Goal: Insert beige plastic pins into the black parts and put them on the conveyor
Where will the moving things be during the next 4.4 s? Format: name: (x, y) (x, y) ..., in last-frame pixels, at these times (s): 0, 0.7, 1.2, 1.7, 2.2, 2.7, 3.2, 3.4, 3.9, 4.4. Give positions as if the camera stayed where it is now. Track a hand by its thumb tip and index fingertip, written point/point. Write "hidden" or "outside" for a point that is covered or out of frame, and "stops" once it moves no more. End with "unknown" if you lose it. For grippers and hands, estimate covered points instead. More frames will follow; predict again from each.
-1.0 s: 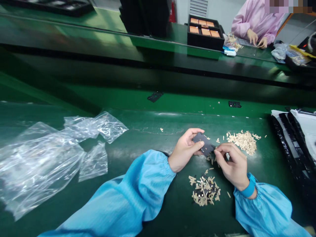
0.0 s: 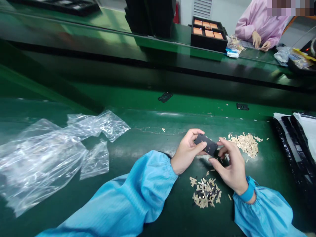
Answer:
black plastic plate: (206, 145) (208, 151) (209, 151) (210, 162) (219, 98) stops
small black and beige pin: hidden hidden hidden hidden hidden (208, 172) (210, 159) (209, 160) (209, 155) (212, 151)
left hand: (209, 143)/(202, 135) (215, 151)/(207, 147) (215, 151)/(207, 147) (208, 140)/(207, 138) (199, 129)/(200, 133) (201, 133)/(203, 137) (207, 169)/(209, 164) (207, 166)/(207, 166) (206, 158)/(207, 156) (211, 148)/(209, 157)
right hand: (212, 157)/(218, 141) (220, 147)/(219, 151) (218, 152)/(215, 148) (213, 158)/(218, 163) (207, 177)/(204, 177) (206, 173)/(210, 174) (210, 161)/(212, 163) (209, 158)/(211, 161) (214, 154)/(213, 158) (217, 154)/(213, 155)

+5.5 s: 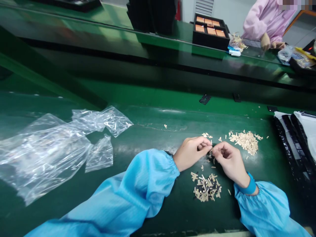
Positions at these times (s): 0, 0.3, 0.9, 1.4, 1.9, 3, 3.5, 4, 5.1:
small black and beige pin: (212, 148) (212, 149) (213, 148) (212, 147) (214, 146) (215, 146) (213, 148) (215, 145) (221, 149)
left hand: (209, 147)/(210, 149) (209, 150)/(213, 151) (202, 137)/(204, 142) (209, 148)/(212, 149) (211, 147)/(209, 149) (210, 146)/(209, 149) (211, 148)/(210, 151) (209, 154)/(207, 151) (214, 138)/(211, 133)
right hand: (212, 150)/(214, 154) (213, 149)/(214, 154) (215, 149)/(216, 151) (215, 150)/(215, 152) (216, 148)/(217, 151) (218, 148)/(218, 150) (215, 152)/(211, 153) (217, 146)/(216, 148) (224, 153)/(223, 155)

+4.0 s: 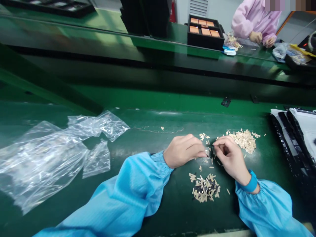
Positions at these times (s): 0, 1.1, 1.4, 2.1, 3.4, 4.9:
black plastic plate: (226, 102) (226, 102) (226, 103) (209, 107) (205, 143) (206, 144)
small black and beige pin: (213, 145) (218, 149) (235, 147) (233, 142) (210, 154) (211, 151)
left hand: (206, 155)/(204, 151) (211, 138)/(208, 134) (234, 110)/(230, 104) (217, 105)/(215, 106) (205, 145)/(199, 143) (207, 143)/(199, 143)
right hand: (215, 146)/(214, 148) (220, 153)/(220, 155) (241, 142)/(233, 147) (236, 142)/(233, 146) (211, 155)/(212, 157) (210, 153)/(212, 155)

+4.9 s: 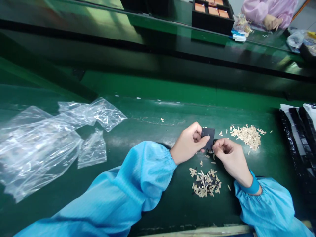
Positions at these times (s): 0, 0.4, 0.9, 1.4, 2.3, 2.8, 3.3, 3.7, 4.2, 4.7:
small black and beige pin: (213, 146) (213, 146) (214, 146) (218, 142) (218, 142) (218, 143) (217, 145) (217, 146) (217, 145) hidden
left hand: (210, 138)/(201, 137) (211, 138)/(201, 137) (213, 136)/(201, 136) (214, 140)/(209, 131) (210, 137)/(203, 130) (210, 137)/(204, 130) (210, 137)/(204, 129) (210, 137)/(204, 130) (210, 136)/(203, 130) (211, 136)/(201, 133)
right hand: (212, 149)/(214, 151) (212, 149)/(215, 151) (212, 146)/(215, 151) (219, 142)/(221, 148) (222, 144)/(221, 148) (221, 147)/(219, 149) (219, 148)/(218, 151) (219, 148)/(219, 152) (219, 147)/(219, 150) (215, 151)/(220, 139)

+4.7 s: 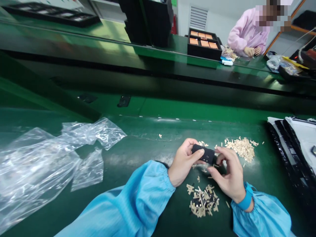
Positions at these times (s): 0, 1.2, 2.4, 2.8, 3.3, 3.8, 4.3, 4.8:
black plastic plate: (204, 154) (200, 167) (233, 109) stops
small black and beige pin: hidden hidden hidden hidden hidden (198, 179) (196, 172) (195, 167)
left hand: (206, 150)/(198, 147) (207, 150)/(204, 145) (200, 175)/(202, 173) (202, 178)/(200, 179) (204, 186)/(202, 177) (201, 183)/(198, 177) (197, 172)/(195, 171) (195, 166)/(193, 169)
right hand: (211, 165)/(214, 152) (208, 165)/(215, 168) (206, 161)/(206, 162) (208, 159)/(206, 161) unknown

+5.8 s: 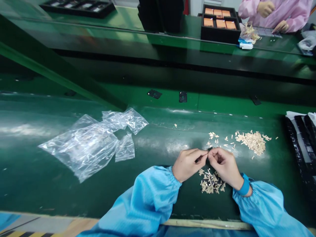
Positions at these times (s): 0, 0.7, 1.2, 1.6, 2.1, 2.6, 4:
small black and beige pin: (208, 153) (214, 148) (214, 147) (212, 148) (211, 149) (211, 149) (211, 155)
left hand: (204, 155)/(209, 156) (202, 144)/(206, 146) (210, 148)/(214, 147) (210, 149)/(209, 152) (209, 148)/(208, 151) (209, 148)/(208, 151) (208, 168)/(208, 160)
right hand: (209, 155)/(209, 159) (215, 150)/(215, 153) (215, 150)/(214, 153) (214, 152)/(213, 153) (213, 152)/(211, 151) (213, 152)/(211, 150) (212, 159)/(213, 164)

